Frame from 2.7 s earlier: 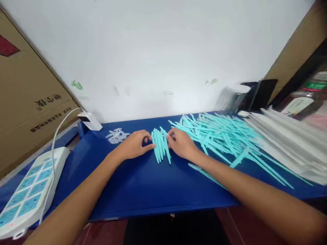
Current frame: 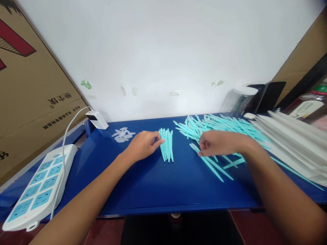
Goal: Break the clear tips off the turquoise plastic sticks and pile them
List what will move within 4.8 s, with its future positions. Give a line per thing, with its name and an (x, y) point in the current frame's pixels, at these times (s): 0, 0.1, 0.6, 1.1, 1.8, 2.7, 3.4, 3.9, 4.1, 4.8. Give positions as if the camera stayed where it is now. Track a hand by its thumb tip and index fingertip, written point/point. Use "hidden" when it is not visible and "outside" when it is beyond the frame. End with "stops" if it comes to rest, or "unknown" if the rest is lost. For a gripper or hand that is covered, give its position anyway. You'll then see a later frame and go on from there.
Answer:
turquoise plastic stick: (209, 164) (209, 165) (201, 158) (192, 159) (189, 149) (191, 137) (174, 148) (177, 148) (177, 148) hidden
turquoise plastic stick: (217, 166) (215, 167) (203, 157) (193, 158) (189, 148) (193, 137) (172, 148) hidden hidden hidden
few turquoise plastic sticks: hidden hidden hidden hidden hidden hidden hidden (184, 130) (183, 129) (206, 113)
clear plastic tips: hidden hidden hidden (177, 143) (174, 144) (140, 124) (132, 134) hidden hidden hidden
left hand: (164, 141)/(158, 144) (164, 141)/(158, 145) (168, 143)/(164, 143) (174, 150)/(179, 143) (175, 147)/(176, 147) (142, 124)/(139, 125) (133, 134)/(129, 133) (146, 134)/(144, 133) (148, 134)/(146, 134) (155, 135)/(155, 136)
right hand: (198, 158)/(210, 155) (199, 159)/(209, 154) (190, 156)/(201, 152) (182, 155)/(196, 153) (178, 143)/(176, 142) (182, 130)/(185, 134) (174, 139)/(176, 143) (188, 136)/(191, 134) (190, 132)/(195, 135) (205, 115)/(206, 120)

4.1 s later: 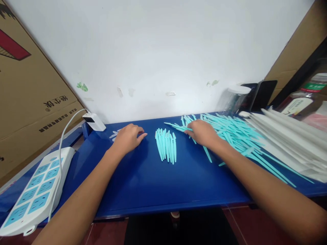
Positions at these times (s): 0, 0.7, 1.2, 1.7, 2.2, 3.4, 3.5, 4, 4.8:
few turquoise plastic sticks: (180, 128) (201, 111) (172, 133) (172, 136) (171, 135) (172, 141) (171, 140) (170, 140) (169, 137)
left hand: (145, 134)/(143, 135) (152, 135)/(152, 136) (162, 136)/(161, 138) (166, 144)/(170, 143) (163, 144)/(167, 142) (167, 147)/(170, 148) (166, 145)/(169, 146) (165, 146)/(167, 147) (163, 145)/(166, 147)
right hand: (186, 131)/(192, 134) (201, 114)/(202, 119) (176, 133)/(183, 139) (174, 137)/(180, 143) (175, 134)/(179, 142) (177, 137)/(172, 137) (178, 136)/(172, 139) (173, 139)/(173, 142) (175, 135)/(172, 138)

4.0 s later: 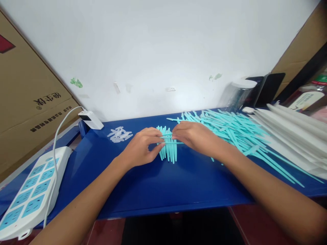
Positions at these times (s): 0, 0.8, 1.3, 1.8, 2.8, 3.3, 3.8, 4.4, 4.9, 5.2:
few turquoise plastic sticks: (171, 139) (169, 136) (172, 134) (172, 138) (187, 137) (175, 147) (175, 147) hidden hidden hidden
turquoise plastic stick: hidden hidden (175, 139) (178, 147) (162, 111) (168, 124) (168, 133) (177, 141) stops
clear plastic tips: hidden hidden hidden (164, 143) (140, 122) (152, 129) (156, 132) (126, 130) (126, 133) hidden
left hand: (165, 146)/(167, 146) (163, 144)/(166, 146) (162, 144)/(165, 144) (165, 149)/(168, 149) (144, 122)/(146, 122) (156, 131)/(158, 131) (158, 135)/(162, 133) (126, 126)/(124, 130) (126, 129)/(122, 131) (131, 130)/(127, 131)
right hand: (173, 137)/(173, 141) (175, 133)/(172, 137) (181, 127)/(178, 133) (178, 131)/(176, 134) (180, 130)/(180, 128) (173, 136)/(175, 133) (174, 133)/(169, 131) (174, 141)/(174, 137) (183, 129)/(193, 125) (184, 130)/(193, 128)

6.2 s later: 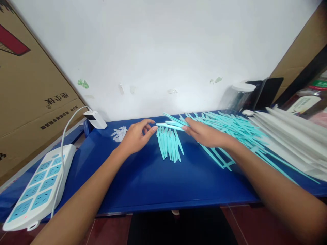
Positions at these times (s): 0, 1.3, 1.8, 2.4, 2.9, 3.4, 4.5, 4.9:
handful of turquoise plastic sticks: (176, 124) (175, 127) (175, 129) (176, 131) (176, 136) (178, 141) (179, 145) (178, 144)
left hand: (157, 128)/(156, 125) (164, 139)/(166, 140) (165, 140)/(167, 140) (166, 141)/(169, 142) (168, 143)/(169, 145) (170, 147)/(168, 152) (169, 152)/(169, 158) (164, 148)/(165, 153)
right hand: (182, 128)/(187, 131) (178, 125)/(184, 132) (178, 125)/(181, 130) (179, 122)/(188, 130) (180, 136)/(177, 136) (181, 143)/(180, 147) (180, 142)/(185, 152) (186, 139)/(189, 147)

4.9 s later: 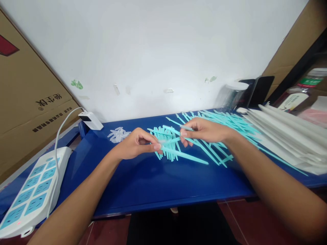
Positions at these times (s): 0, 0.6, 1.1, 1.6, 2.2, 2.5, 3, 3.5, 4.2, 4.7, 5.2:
handful of turquoise plastic sticks: (175, 143) (169, 132) (169, 129) (165, 130) (178, 130) (172, 133) (174, 129) (181, 134) (169, 137) (186, 139) hidden
clear plastic tips: (159, 146) (151, 132) (152, 132) (149, 131) (127, 134) hidden hidden hidden hidden hidden hidden
left hand: (161, 148)/(161, 152) (154, 135)/(153, 139) (154, 134)/(153, 138) (151, 134)/(150, 137) (128, 135)/(122, 137) (132, 131)/(128, 130) (142, 128)/(142, 130) (137, 130)/(135, 128) (161, 138)/(159, 139) (129, 134)/(126, 136) (158, 146)/(147, 147)
right hand: (182, 138)/(185, 146) (184, 133)/(182, 128) (180, 129)/(181, 134) (176, 130)/(178, 134) (176, 133)/(181, 135) (172, 135)/(175, 137) (179, 130)/(179, 131) (178, 141)/(179, 139) (171, 140)/(176, 142) (180, 127)/(186, 131) (172, 143)/(188, 147)

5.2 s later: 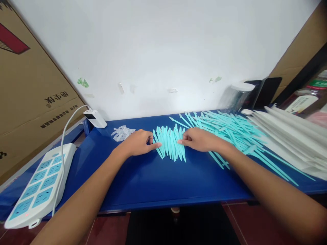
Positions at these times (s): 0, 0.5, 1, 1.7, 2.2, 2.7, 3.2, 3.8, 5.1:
bunch of turquoise plastic sticks: hidden hidden hidden hidden (178, 120) (190, 113) (190, 118) (187, 118) (201, 91)
left hand: (161, 145)/(150, 146) (164, 138)/(155, 141) (162, 135)/(153, 140) (164, 140)/(160, 139) (162, 136)/(152, 144) (163, 136)/(155, 143) (163, 138)/(159, 135) (162, 137)/(158, 137) (170, 134)/(173, 149)
right hand: (175, 143)/(190, 147) (183, 124)/(189, 121) (182, 124)/(187, 125) (177, 136)/(182, 142) (175, 121)/(182, 123) (188, 113)/(192, 114) (180, 134)/(186, 138) (188, 122)/(191, 121) (193, 94)/(192, 102)

